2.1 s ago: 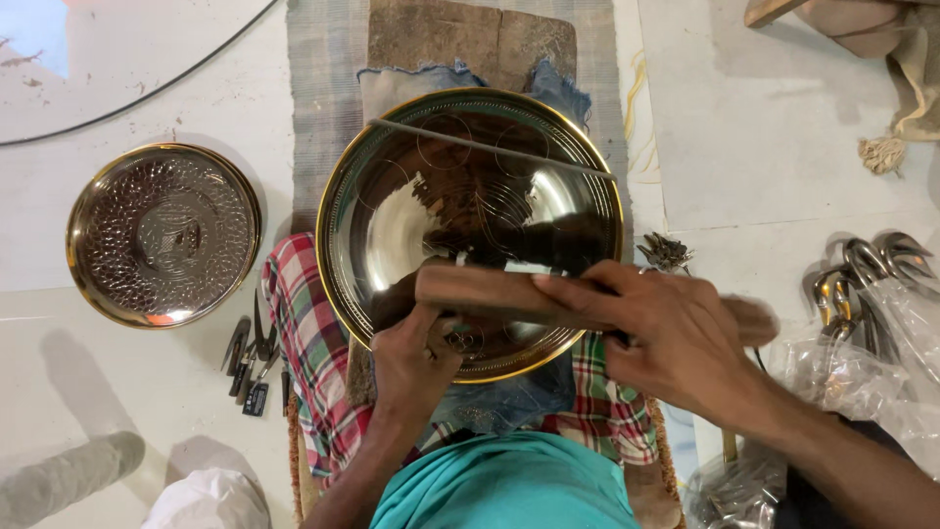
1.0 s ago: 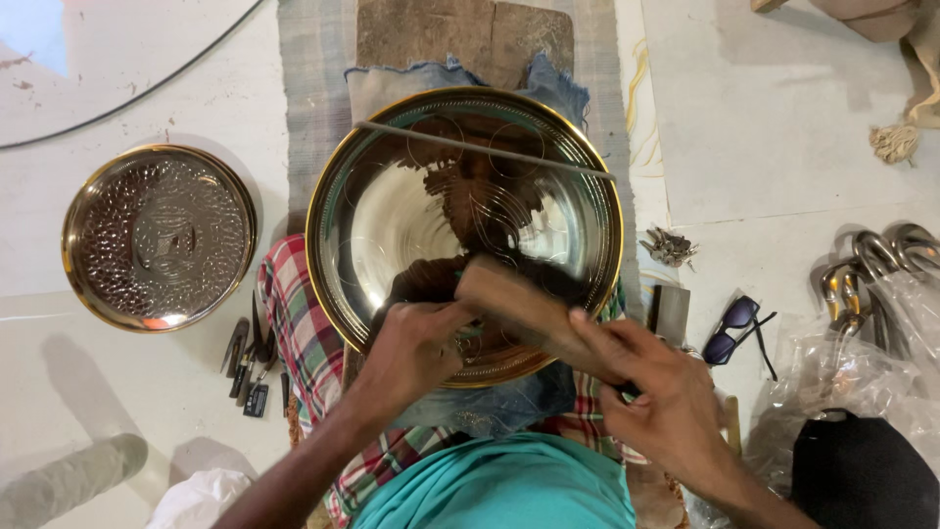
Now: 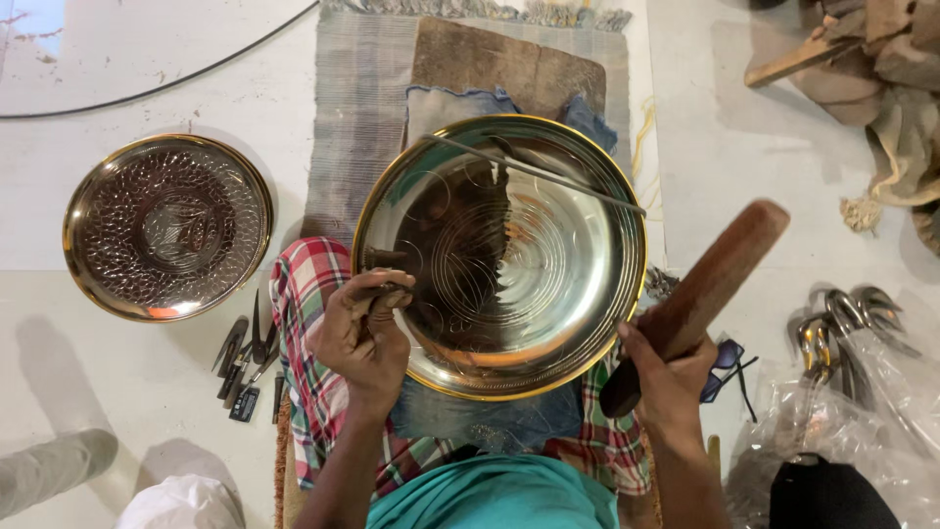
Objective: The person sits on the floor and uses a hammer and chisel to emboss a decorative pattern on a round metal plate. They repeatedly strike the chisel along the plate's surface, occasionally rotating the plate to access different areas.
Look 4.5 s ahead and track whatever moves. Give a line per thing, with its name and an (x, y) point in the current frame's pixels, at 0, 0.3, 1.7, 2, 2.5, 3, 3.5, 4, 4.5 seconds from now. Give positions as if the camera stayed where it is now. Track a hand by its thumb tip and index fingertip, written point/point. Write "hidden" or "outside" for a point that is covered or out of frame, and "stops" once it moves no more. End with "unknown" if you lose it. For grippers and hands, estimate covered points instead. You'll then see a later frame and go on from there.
wooden mallet stick: (693, 306) (663, 348) (594, 310) (595, 306) (624, 338) (597, 411) (588, 395) (574, 360) (580, 364)
small metal chisel: (385, 289) (381, 260) (456, 372) (461, 358) (491, 350) (519, 359) (502, 353) (490, 353) (491, 344)
left hand: (379, 276)/(378, 262) (391, 264)/(397, 252) (465, 378)/(453, 350) (463, 373)/(464, 350) (480, 376)/(499, 352) (500, 376)/(522, 362) (491, 378)/(519, 352) (468, 387)/(505, 347) (464, 381)/(489, 346)
right hand: (625, 329)/(649, 320) (596, 366)/(610, 362) (594, 350)/(504, 297) (610, 338)/(519, 275) (647, 374)/(606, 295) (604, 469)/(618, 408) (621, 446)/(638, 380) (617, 417)/(609, 345) (612, 432)/(605, 358)

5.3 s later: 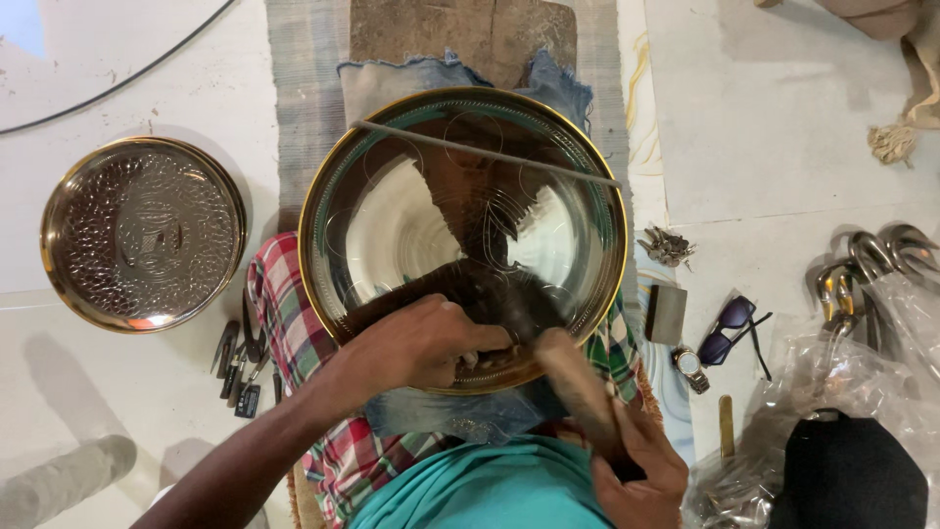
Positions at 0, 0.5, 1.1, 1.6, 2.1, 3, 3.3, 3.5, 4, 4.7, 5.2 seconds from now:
wooden mallet stick: (590, 406) (568, 353) (559, 283) (535, 288) (524, 279) (502, 298) (529, 299) (549, 305) (554, 305) (583, 365) (594, 406)
small metal chisel: (496, 348) (479, 332) (433, 332) (434, 347) (437, 340) (442, 339) (442, 343) (444, 357) (450, 346) (483, 342) (506, 355)
left hand: (473, 368)/(503, 353) (452, 367)/(487, 325) (436, 369)/(426, 321) (438, 368)/(422, 332) (435, 370)/(436, 335) (436, 360)/(440, 328) (440, 355)/(441, 332) (438, 357)/(443, 335) (448, 363)/(452, 326) (463, 366)/(488, 331) (476, 352)/(519, 341)
right hand: (597, 454)/(617, 401) (603, 412)/(593, 341) (604, 329)/(513, 256) (572, 329)/(489, 257) (571, 323)/(476, 256) (567, 351)/(507, 273) (570, 346)/(495, 267) (572, 343)/(473, 277) (608, 341)/(515, 267) (620, 429)/(609, 351) (595, 459)/(619, 405)

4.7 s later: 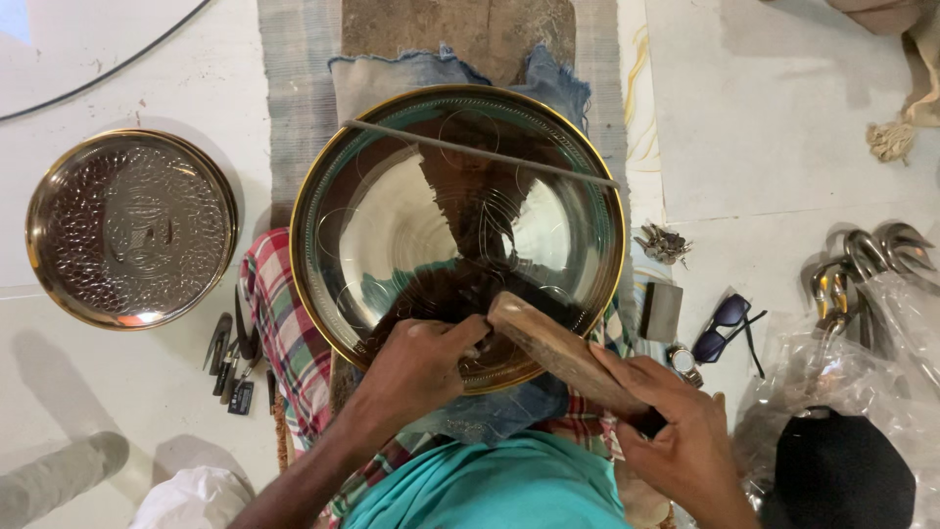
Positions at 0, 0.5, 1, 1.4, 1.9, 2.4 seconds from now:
wooden mallet stick: (579, 363) (588, 403) (617, 375) (563, 305) (635, 272) (576, 314)
small metal chisel: (479, 339) (501, 353) (497, 342) (468, 323) (396, 325) (456, 305)
left hand: (458, 364)/(484, 329) (471, 350)/(514, 340) (467, 354)/(496, 332) (447, 372)/(471, 317) (421, 328)/(406, 310) (441, 327)/(453, 293)
right hand: (615, 427)/(604, 349) (590, 456)/(614, 402) (602, 430)/(623, 371) (602, 365)/(594, 290) (593, 356)/(623, 297) (583, 379)/(609, 319)

